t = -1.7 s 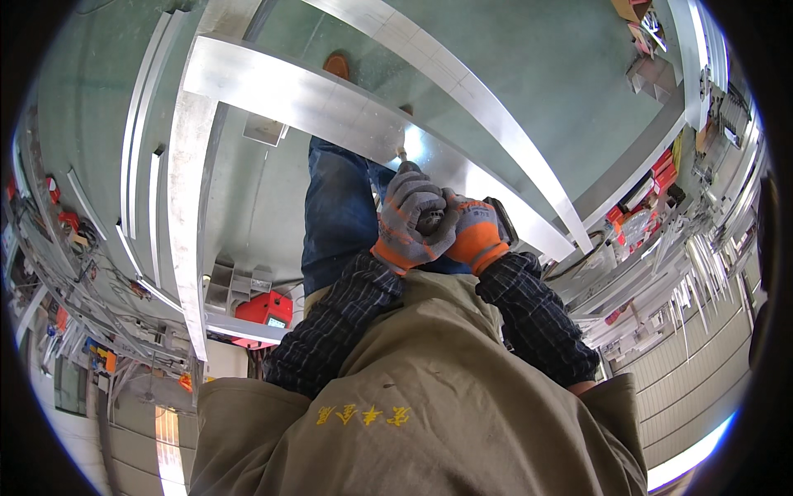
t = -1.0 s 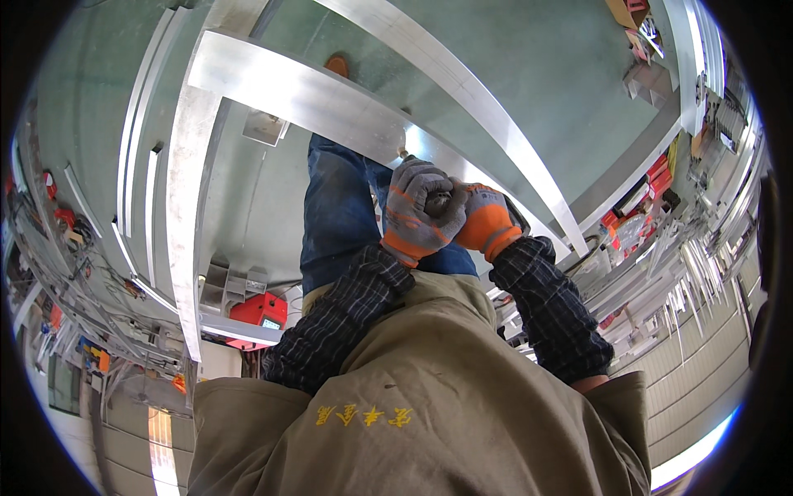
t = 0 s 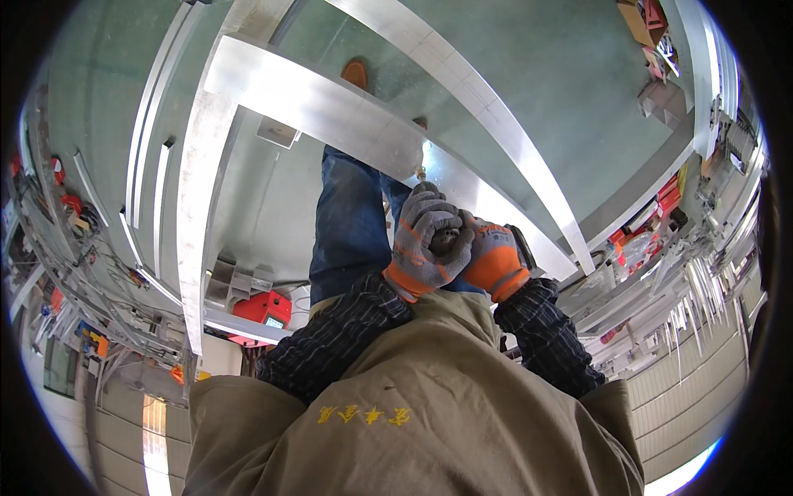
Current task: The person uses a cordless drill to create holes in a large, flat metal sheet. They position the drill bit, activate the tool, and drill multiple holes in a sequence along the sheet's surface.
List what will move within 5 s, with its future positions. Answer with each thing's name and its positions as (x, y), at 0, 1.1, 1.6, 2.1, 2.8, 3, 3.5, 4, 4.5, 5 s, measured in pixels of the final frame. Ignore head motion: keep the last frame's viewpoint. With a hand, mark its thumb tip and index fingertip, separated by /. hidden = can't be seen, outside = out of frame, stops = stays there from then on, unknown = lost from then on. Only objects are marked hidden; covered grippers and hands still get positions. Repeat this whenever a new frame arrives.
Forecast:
black cordless drill: (445, 234) (441, 249) (438, 247) (422, 245) (455, 242) (460, 242) (449, 231) (454, 248) (451, 240) (472, 207)
left hand: (468, 230)/(460, 218) (463, 255)/(456, 242) (462, 252)/(453, 238) (447, 247)/(439, 235) (474, 242)/(470, 226) (478, 241)/(472, 228) (466, 225)/(454, 214) (474, 245)/(459, 234) (472, 236)/(458, 227) (486, 197)/(474, 189)
right hand: (445, 253)/(458, 223) (431, 259)/(439, 229) (429, 259)/(438, 229) (423, 254)/(435, 235) (440, 259)/(448, 226) (449, 262)/(454, 231) (450, 240)/(462, 214) (451, 254)/(458, 221) (448, 250)/(453, 221) (467, 231)/(469, 211)

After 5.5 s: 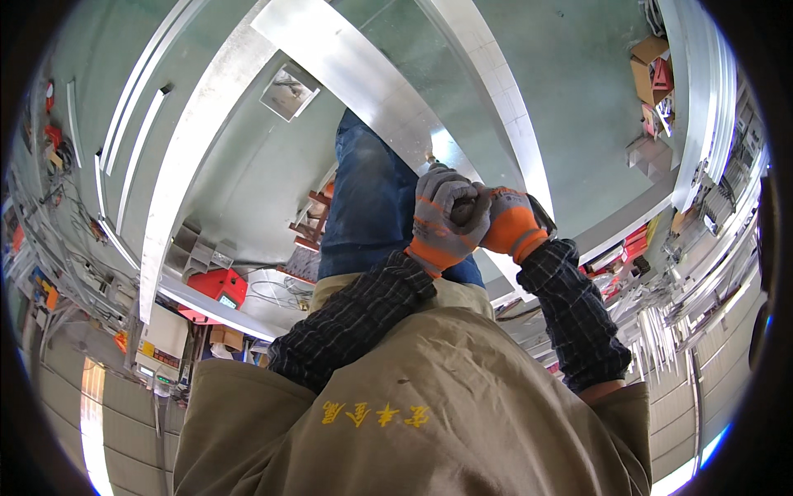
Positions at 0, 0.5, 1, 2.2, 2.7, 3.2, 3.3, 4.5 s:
black cordless drill: (465, 208) (450, 216) (450, 215) (460, 226) (453, 220) (456, 221) (454, 221) (446, 229)
left hand: (481, 203)/(473, 193) (472, 213)/(465, 201) (472, 211)/(467, 200) (478, 221)/(473, 213) (477, 215)/(470, 204) (478, 213)/(470, 205) (476, 215)/(469, 207) (471, 220)/(463, 212)
right hand: (461, 228)/(472, 199) (449, 226)/(466, 190) (440, 233)/(457, 209) (440, 235)/(459, 198) (440, 237)/(452, 214) (444, 231)/(459, 213) (443, 233)/(458, 211) (436, 242)/(452, 218)

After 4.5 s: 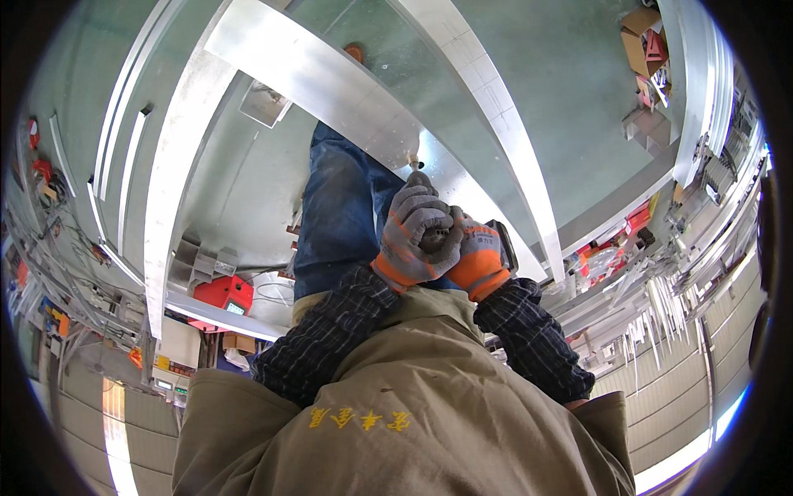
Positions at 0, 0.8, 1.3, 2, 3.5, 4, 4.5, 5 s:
black cordless drill: (435, 233) (444, 243) (444, 234) (446, 230) (453, 226) (439, 226) (442, 221) (450, 227)
left hand: (459, 224)/(449, 219) (465, 244)/(459, 234) (465, 230)/(458, 222) (468, 217)/(459, 212) (472, 213)/(462, 209) (464, 215)/(450, 210) (464, 210)/(453, 201) (467, 212)/(458, 209)
right hand: (427, 244)/(442, 217) (432, 246)/(451, 197) (432, 247)/(439, 221) (436, 244)/(449, 217) (441, 240)/(453, 213) stops

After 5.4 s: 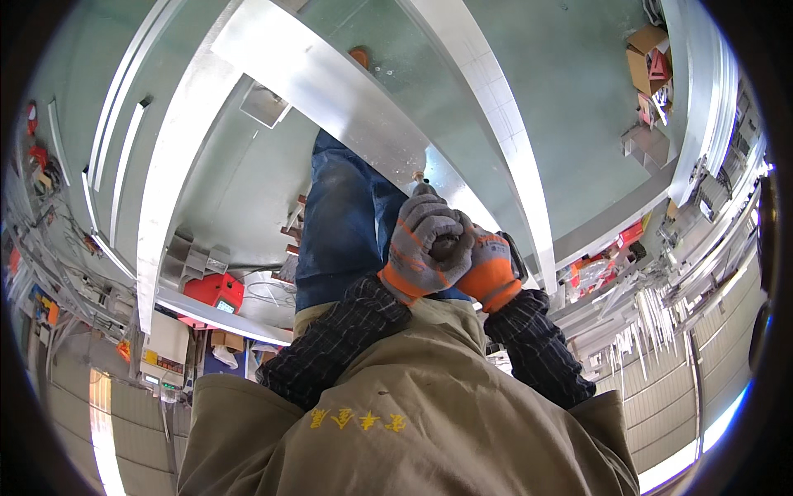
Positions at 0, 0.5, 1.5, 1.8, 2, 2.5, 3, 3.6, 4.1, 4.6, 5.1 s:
black cordless drill: (445, 242) (448, 244) (440, 256) (431, 253) (431, 251) (418, 245) (416, 242) (398, 234) (402, 234) (395, 233) (400, 229)
left hand: (467, 234)/(458, 226) (470, 238)/(463, 231) (462, 286)/(460, 279) (455, 289)/(447, 282) (453, 286)/(446, 277) (441, 256)/(433, 243) (439, 251)/(430, 234) (426, 234)/(418, 221) (429, 227)/(419, 217) (425, 232)/(414, 219) (426, 217)/(417, 207)
right hand: (435, 251)/(446, 226) (440, 254)/(455, 228) (434, 263)/(436, 236) (430, 261)/(434, 229) (427, 261)/(434, 226) (409, 251)/(424, 210) (408, 249)/(421, 212) (399, 249)/(415, 214) (402, 247)/(417, 223) (402, 243)/(415, 219) (405, 238)/(419, 208)

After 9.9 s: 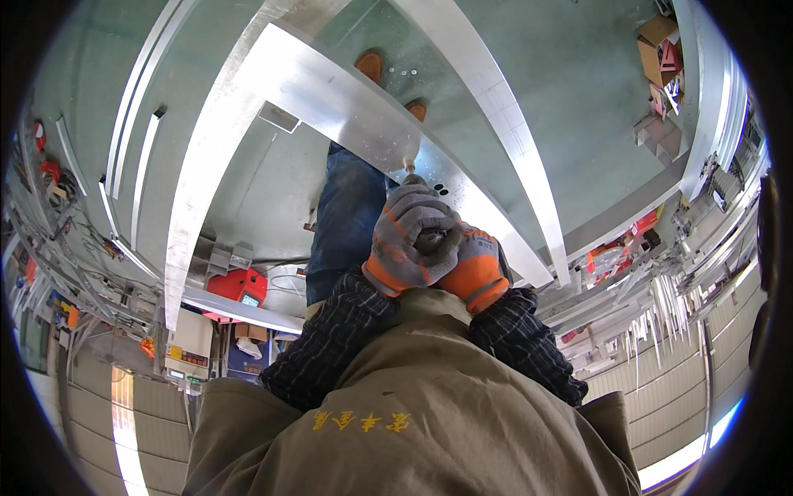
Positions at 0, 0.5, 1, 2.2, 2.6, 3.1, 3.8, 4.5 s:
right hand: (418, 254)/(436, 225) (424, 255)/(436, 216) (424, 253)/(434, 205) (427, 249)/(439, 225) (431, 248)/(444, 221) (430, 252)/(444, 219) (427, 247)/(445, 216) (423, 251)/(438, 224)

